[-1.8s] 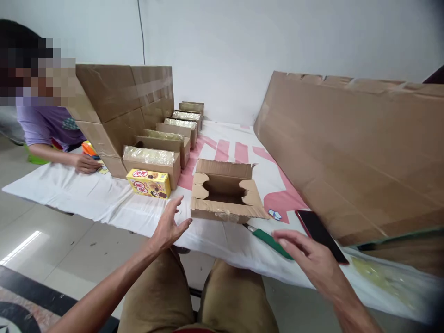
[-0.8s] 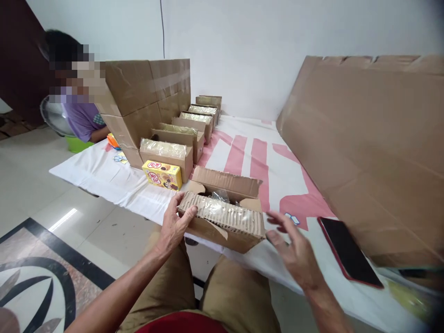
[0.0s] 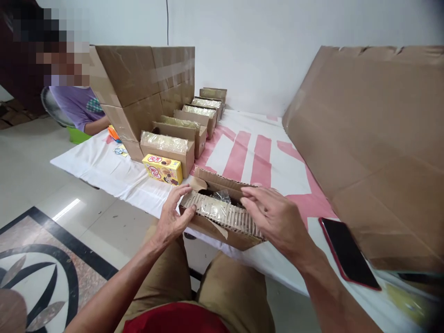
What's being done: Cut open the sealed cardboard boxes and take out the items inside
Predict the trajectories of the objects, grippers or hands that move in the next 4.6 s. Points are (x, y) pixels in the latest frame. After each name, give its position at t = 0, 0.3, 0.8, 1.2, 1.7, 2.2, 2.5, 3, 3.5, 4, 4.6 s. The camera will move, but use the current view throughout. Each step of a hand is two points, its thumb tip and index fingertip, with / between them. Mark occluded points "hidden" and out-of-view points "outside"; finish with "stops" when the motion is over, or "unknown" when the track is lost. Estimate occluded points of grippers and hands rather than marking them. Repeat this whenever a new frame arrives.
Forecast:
cardboard box with torn corrugated flaps: (223, 212) (221, 212) (218, 215) (221, 216) (223, 217) (228, 216) (225, 218) (225, 217) (223, 214) (156, 190) (142, 179)
tape-sealed cardboard box: hidden (115, 170) (115, 170) (115, 170) (115, 170) (115, 170) (115, 170) (115, 170) (114, 164) (96, 155) (101, 158)
left hand: (193, 206)/(192, 192) (192, 205)/(191, 183) (207, 204)/(221, 180) (211, 205)/(215, 210) (213, 204)/(220, 208) (218, 201)/(224, 207) (201, 205)/(214, 198) (189, 207)/(192, 194) (131, 176)/(138, 170) (112, 165)/(118, 159) (143, 206)/(139, 194)
right hand: (244, 197)/(238, 190) (228, 196)/(219, 183) (229, 207)/(223, 197) (230, 210)/(225, 212) (230, 206)/(229, 215) (252, 195)/(246, 196) (236, 209)/(235, 209) (255, 233)/(259, 198) (246, 229)/(251, 197) (185, 206)/(193, 175) (166, 204)/(186, 173)

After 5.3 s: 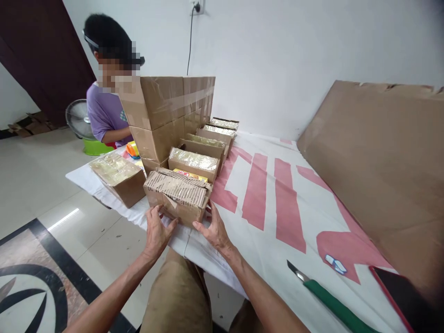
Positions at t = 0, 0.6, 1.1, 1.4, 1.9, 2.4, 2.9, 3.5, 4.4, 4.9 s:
cardboard box with torn corrugated flaps: (177, 196) (189, 178) stops
tape-sealed cardboard box: (119, 178) (119, 178) (119, 178) (119, 178) (124, 174) (130, 181) (147, 207) (166, 216) (198, 224) (217, 228)
yellow snack box: (190, 177) (199, 162) hidden hidden hidden hidden hidden hidden hidden (209, 168)
left hand: (175, 218)/(164, 206) (186, 197)/(178, 186) (174, 209)/(174, 196) (98, 200)/(92, 187) (97, 164)/(101, 165) (101, 168)/(101, 171) (120, 198)/(122, 198) (140, 207)/(138, 207) unknown
right hand: (195, 222)/(206, 197) (203, 195)/(212, 178) (211, 203)/(213, 195) (207, 222)/(204, 223) (199, 224)/(199, 230) (204, 222)/(201, 226) (216, 219)/(209, 218) (216, 227)/(208, 227) (230, 241)/(220, 235) (366, 276)/(351, 270)

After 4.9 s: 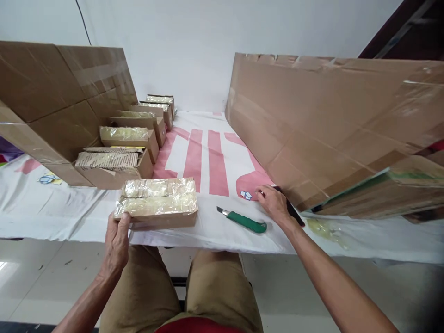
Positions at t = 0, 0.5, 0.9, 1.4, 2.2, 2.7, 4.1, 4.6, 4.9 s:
tape-sealed cardboard box: (158, 203) (162, 203) (161, 204) (186, 199) (184, 196) stops
left hand: (124, 211)/(127, 210) (111, 221)/(111, 212) (119, 210)/(125, 199) (144, 196)/(149, 186) (107, 228)/(113, 218) (126, 217)/(127, 221) (157, 242)/(158, 234) (143, 199)/(145, 190) (153, 186)/(157, 178)
right hand: (258, 192)/(252, 192) (258, 191)/(251, 195) (196, 208)/(195, 195) (209, 214)/(212, 203) (239, 224)/(239, 220) (221, 236)/(220, 233) (253, 195)/(252, 193) (246, 216)/(244, 215) (237, 220)/(233, 211)

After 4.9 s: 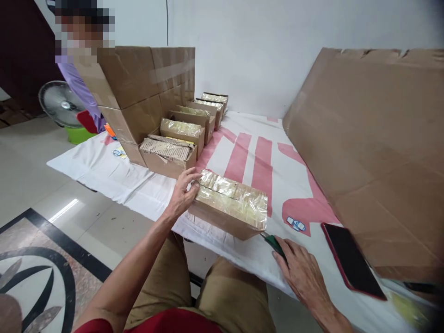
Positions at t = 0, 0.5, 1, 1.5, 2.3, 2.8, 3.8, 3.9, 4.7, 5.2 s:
tape-sealed cardboard box: (228, 203) (228, 202) (221, 203) (222, 204) (226, 205) (227, 205) (224, 206) (224, 207) (227, 208) (224, 215)
green utility knife: (279, 248) (307, 234) (219, 188) (219, 189) (262, 201) (314, 211) (281, 254) stops
left hand: (197, 184)/(202, 177) (194, 185)/(200, 174) (194, 188)/(203, 176) (193, 188)/(202, 176) (193, 189)/(199, 177) (193, 189)/(199, 175) (192, 195)/(192, 185) (193, 195)/(191, 184) (192, 201)/(193, 187) (186, 211)/(193, 209)
right hand: (277, 249)/(273, 237) (308, 239)/(301, 232) (225, 191)/(225, 192) (227, 193)/(231, 197) (280, 200)/(284, 210) (310, 215)/(302, 212) (262, 215)/(262, 216) (263, 214)/(264, 220) (274, 233)/(270, 235) (234, 216)/(223, 217)

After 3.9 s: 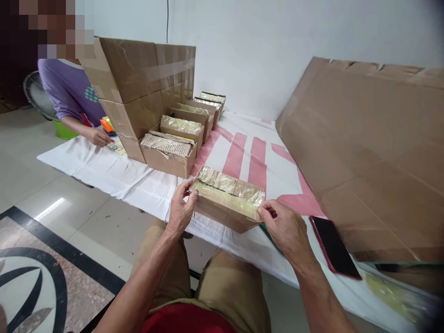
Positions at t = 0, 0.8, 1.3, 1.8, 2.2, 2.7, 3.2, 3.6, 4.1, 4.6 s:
green and white milk carton: hidden hidden hidden (222, 201) (217, 199) (225, 183) (236, 194) (192, 211) (161, 192) (151, 98)
left hand: (196, 190)/(193, 180) (195, 195)/(196, 182) (190, 204)/(197, 203) (194, 206)/(198, 207) (193, 207)/(198, 206) (187, 211)/(201, 200) (189, 207)/(187, 185) (185, 210)/(180, 190) (147, 186)/(146, 174) (131, 73)/(134, 87)
right hand: (262, 206)/(262, 212) (273, 222)/(270, 224) (236, 208)/(226, 210) (231, 188)/(227, 176) (228, 207)/(221, 202) (231, 191)/(225, 178) (238, 188)/(223, 189) (202, 214)/(199, 189) (196, 203)/(199, 182) (199, 146)/(231, 100)

